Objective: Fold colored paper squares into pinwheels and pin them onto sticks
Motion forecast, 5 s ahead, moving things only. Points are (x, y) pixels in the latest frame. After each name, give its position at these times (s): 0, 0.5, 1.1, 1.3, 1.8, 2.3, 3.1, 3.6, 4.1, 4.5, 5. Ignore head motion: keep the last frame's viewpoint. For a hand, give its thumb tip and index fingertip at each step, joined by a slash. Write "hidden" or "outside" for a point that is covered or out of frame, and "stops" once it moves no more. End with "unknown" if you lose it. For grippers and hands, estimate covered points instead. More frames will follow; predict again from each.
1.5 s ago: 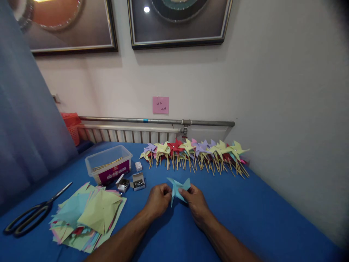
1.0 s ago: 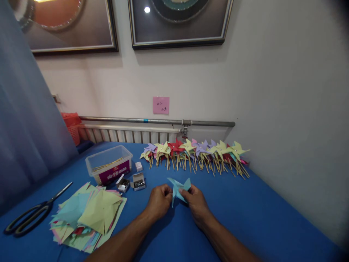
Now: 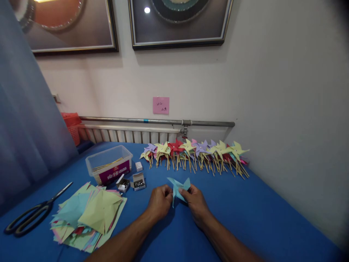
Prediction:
light blue paper pinwheel on a stick: (179, 189) (178, 189) (179, 189) (179, 189) (179, 188) (178, 186) (179, 187) (181, 186) (184, 183) (176, 175) (179, 177)
left hand: (170, 194)/(172, 197) (170, 194)/(172, 198) (170, 194)/(172, 198) (171, 194)/(172, 198) (170, 194)/(172, 198) (172, 193)/(172, 197) (175, 195)/(173, 197) (180, 197)/(173, 201) (178, 201)/(174, 202) (175, 193)/(172, 194) (179, 194)/(175, 196)
right hand: (178, 188)/(178, 186) (178, 187)/(178, 186) (178, 187)/(178, 185) (179, 187)/(178, 185) (178, 186)/(178, 184) (179, 185)/(179, 184) (179, 186)/(180, 184) (180, 185)/(182, 184) (184, 181)/(185, 181) (191, 177)/(187, 182) (176, 189)/(176, 192)

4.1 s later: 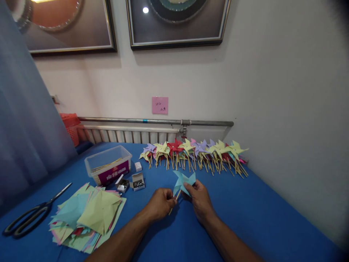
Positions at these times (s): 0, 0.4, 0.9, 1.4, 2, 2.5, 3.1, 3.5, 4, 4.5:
light blue paper pinwheel on a stick: (184, 183) (175, 175) (179, 177) (180, 176) (178, 174) (177, 173) (176, 173) (177, 173) (177, 173) (182, 173)
left hand: (178, 201)/(173, 202) (175, 192)/(171, 193) (178, 194)/(175, 196) (179, 200)/(177, 201) (178, 196)/(174, 198) (179, 195)/(174, 198) (179, 194)/(174, 197) (178, 193)/(174, 197) (178, 193)/(175, 198) (179, 197)/(177, 201)
right hand: (183, 180)/(185, 181) (190, 176)/(186, 181) (175, 188)/(175, 191) (177, 186)/(178, 191) (175, 187)/(177, 194) (176, 187)/(178, 195) (175, 189)/(175, 193) (176, 189)/(175, 193) (176, 189)/(175, 192) (178, 187)/(179, 192)

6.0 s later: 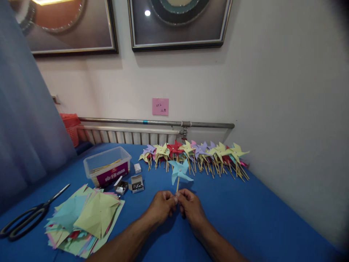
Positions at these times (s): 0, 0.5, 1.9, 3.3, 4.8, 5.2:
light blue paper pinwheel on a stick: (179, 172) (182, 173) (180, 171) (233, 152) (232, 155) (232, 155)
left hand: (180, 196)/(174, 204) (179, 197)/(174, 205) (175, 199)/(175, 205) (178, 204)/(178, 210) (169, 193)/(169, 198) (169, 198)/(169, 201)

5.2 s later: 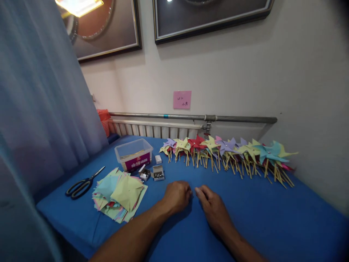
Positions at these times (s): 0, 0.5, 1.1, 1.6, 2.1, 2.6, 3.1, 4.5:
pale yellow paper square: (127, 191) (127, 191) (127, 191) (127, 191) (134, 192) (135, 193) (132, 199) hidden
left hand: (189, 190)/(190, 194) (140, 186)/(140, 185) (129, 191)/(128, 181) (131, 192)/(129, 183) (134, 190)/(134, 183) (138, 190)/(136, 184) (133, 184)/(136, 184) (188, 169)/(192, 181)
right hand: (196, 188)/(201, 200) (195, 187)/(203, 200) (195, 188)/(202, 200) (196, 187)/(203, 199) (195, 188)/(202, 200) (195, 188)/(202, 200) (195, 188)/(202, 200) (201, 183)/(203, 190)

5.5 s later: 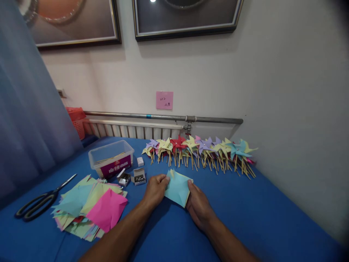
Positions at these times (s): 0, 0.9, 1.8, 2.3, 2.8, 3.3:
pale yellow paper square: hidden (188, 193) (180, 189) (181, 187) (181, 186) (182, 188)
light blue paper square: (178, 188) (177, 185) (105, 194) stops
left hand: (170, 177)/(171, 185) (167, 174)/(170, 179) (134, 170)/(133, 167) (179, 181)/(174, 182) stops

